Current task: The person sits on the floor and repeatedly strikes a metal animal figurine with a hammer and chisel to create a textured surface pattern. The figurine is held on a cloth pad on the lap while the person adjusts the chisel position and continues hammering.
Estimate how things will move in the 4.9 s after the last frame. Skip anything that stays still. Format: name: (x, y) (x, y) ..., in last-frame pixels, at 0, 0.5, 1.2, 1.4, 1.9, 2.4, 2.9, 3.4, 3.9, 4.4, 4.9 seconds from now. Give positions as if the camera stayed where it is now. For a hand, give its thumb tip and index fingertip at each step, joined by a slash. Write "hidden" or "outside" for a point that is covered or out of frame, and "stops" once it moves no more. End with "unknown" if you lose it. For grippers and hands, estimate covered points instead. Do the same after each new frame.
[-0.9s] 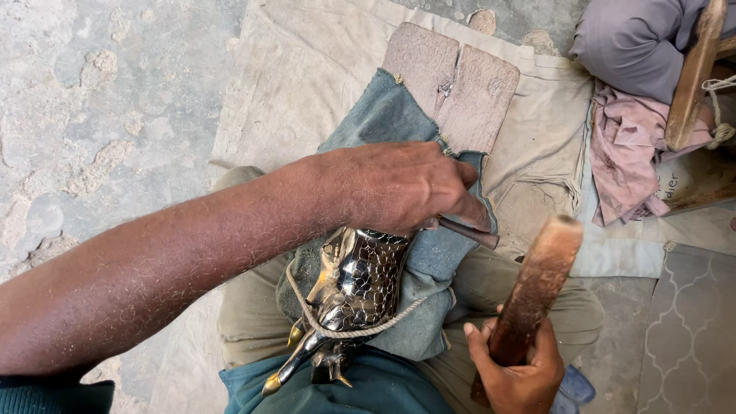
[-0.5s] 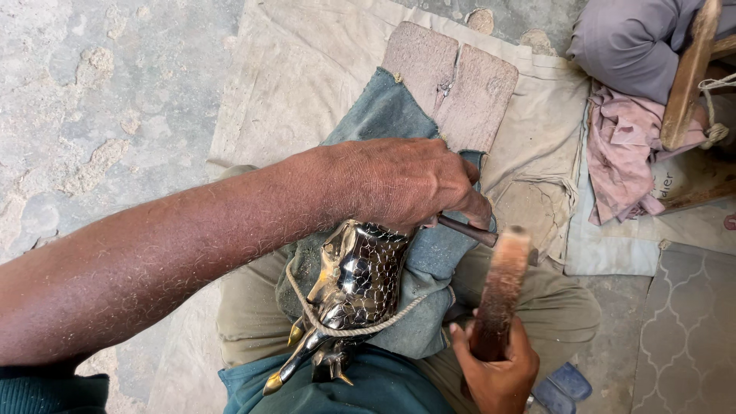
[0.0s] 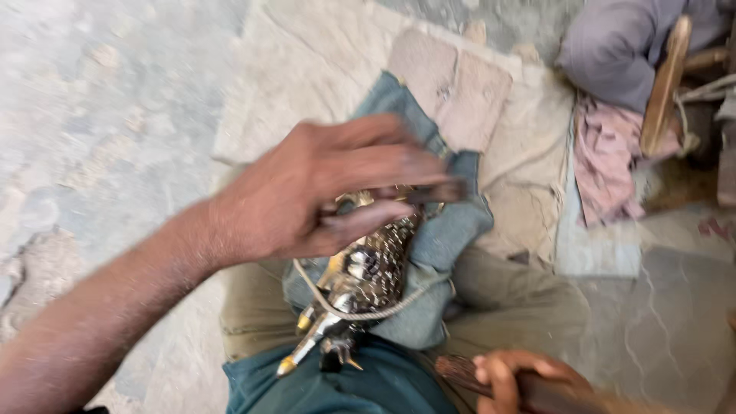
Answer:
wooden mallet stick: (541, 391) (565, 255) (541, 237) (533, 231) (529, 243) (497, 246) (464, 232) (402, 217) (414, 227) (510, 286) (533, 313)
small steel chisel: (408, 195) (321, 193) hidden hidden hidden hidden hidden hidden hidden hidden hidden
brass bull figurine: (366, 267) (366, 267) (385, 243) (365, 255) (363, 261) (354, 262) (364, 257) (362, 263) (373, 260) (380, 255) (382, 264)
left hand: (403, 206)/(438, 173) (342, 183)/(345, 174) (392, 191)/(394, 183) (382, 194)/(378, 178) (377, 199)/(376, 193) (374, 192)/(373, 181) (375, 189)/(371, 176) (379, 196)/(375, 178) (382, 191)/(380, 182) (380, 199)/(378, 191) (374, 173)/(372, 168)
right hand: (493, 351)/(515, 342) (465, 257)/(496, 236) (458, 245)/(485, 211) (453, 253)/(475, 232) (446, 264)/(464, 247) (417, 265)/(435, 248) (398, 260)/(420, 238) (383, 262)/(411, 244) (402, 269)/(432, 249) (423, 294)/(440, 281) (435, 333)/(456, 315)

